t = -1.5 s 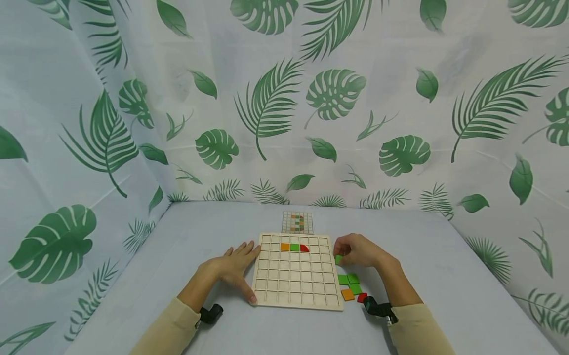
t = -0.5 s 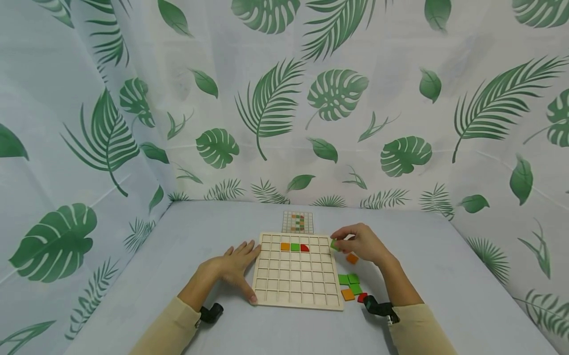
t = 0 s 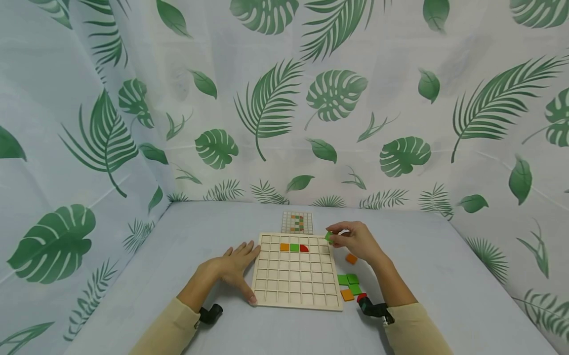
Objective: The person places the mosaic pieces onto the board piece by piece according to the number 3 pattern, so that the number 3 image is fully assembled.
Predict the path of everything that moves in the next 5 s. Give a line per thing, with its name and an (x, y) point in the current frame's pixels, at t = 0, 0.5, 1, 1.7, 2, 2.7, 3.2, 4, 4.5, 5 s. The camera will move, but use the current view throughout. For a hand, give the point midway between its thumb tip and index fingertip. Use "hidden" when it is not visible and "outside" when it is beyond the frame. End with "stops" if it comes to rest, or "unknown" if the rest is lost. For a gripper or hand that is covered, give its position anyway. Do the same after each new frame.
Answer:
green square tile: (329, 237) (316, 236) (309, 241) (307, 250) (306, 253) (304, 256) stops
right hand: (337, 234) (326, 234) (319, 239) (315, 247) (314, 249) (312, 252) (312, 255) stops

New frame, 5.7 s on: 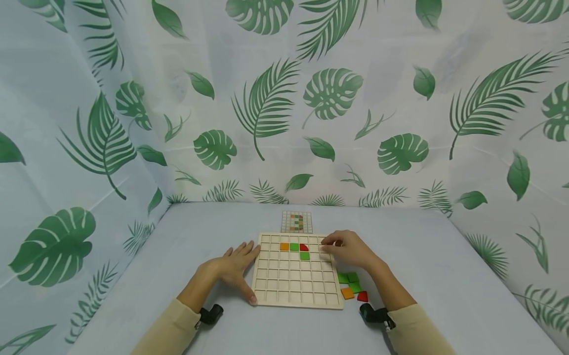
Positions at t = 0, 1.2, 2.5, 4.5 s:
right hand: (331, 246) (348, 246) (355, 258) (354, 251)

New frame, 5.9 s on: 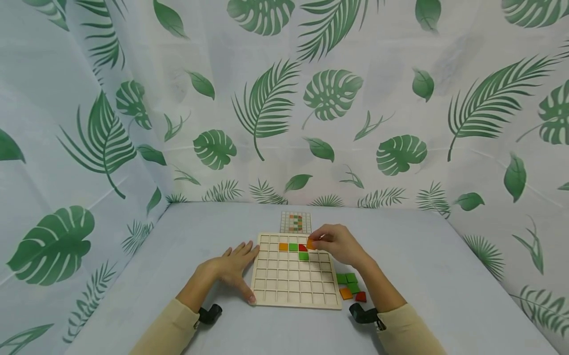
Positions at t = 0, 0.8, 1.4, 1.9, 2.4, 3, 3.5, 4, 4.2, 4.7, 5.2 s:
orange square tile: (310, 244) (304, 257) (303, 262) stops
right hand: (319, 241) (313, 254) (311, 260) (312, 262) (312, 264) (312, 265) (312, 265) (325, 252) (329, 253) (336, 259) (344, 270)

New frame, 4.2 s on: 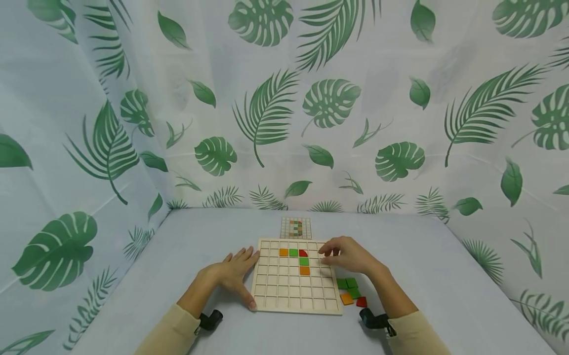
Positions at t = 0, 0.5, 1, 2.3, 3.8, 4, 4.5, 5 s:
green square tile: (342, 284) (342, 284) (342, 284) (339, 270) (302, 250) (300, 255) (298, 261) (296, 264)
right hand: (329, 258) (336, 264) (344, 275) (347, 271) (313, 247) (310, 251) (307, 256) (305, 260)

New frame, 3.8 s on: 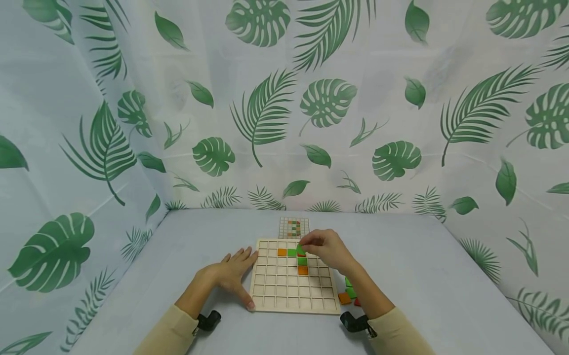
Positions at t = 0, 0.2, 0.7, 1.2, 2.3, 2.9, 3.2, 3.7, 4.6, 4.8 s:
green square tile: (300, 249) (298, 255) (296, 260) (294, 264) (293, 269) stops
right hand: (311, 246) (308, 250) (305, 256) (303, 259) (301, 266) (300, 269) (300, 270) (301, 271) (310, 257) (314, 255)

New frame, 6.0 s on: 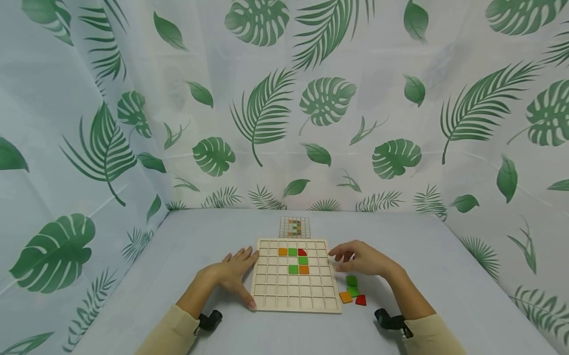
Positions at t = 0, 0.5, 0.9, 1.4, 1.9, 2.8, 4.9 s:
green square tile: (351, 280) (351, 280) (352, 281) (351, 281) (346, 274) (345, 269) (319, 253)
right hand: (341, 262) (350, 273) (357, 279) (357, 280) (355, 273) (354, 270) (328, 249)

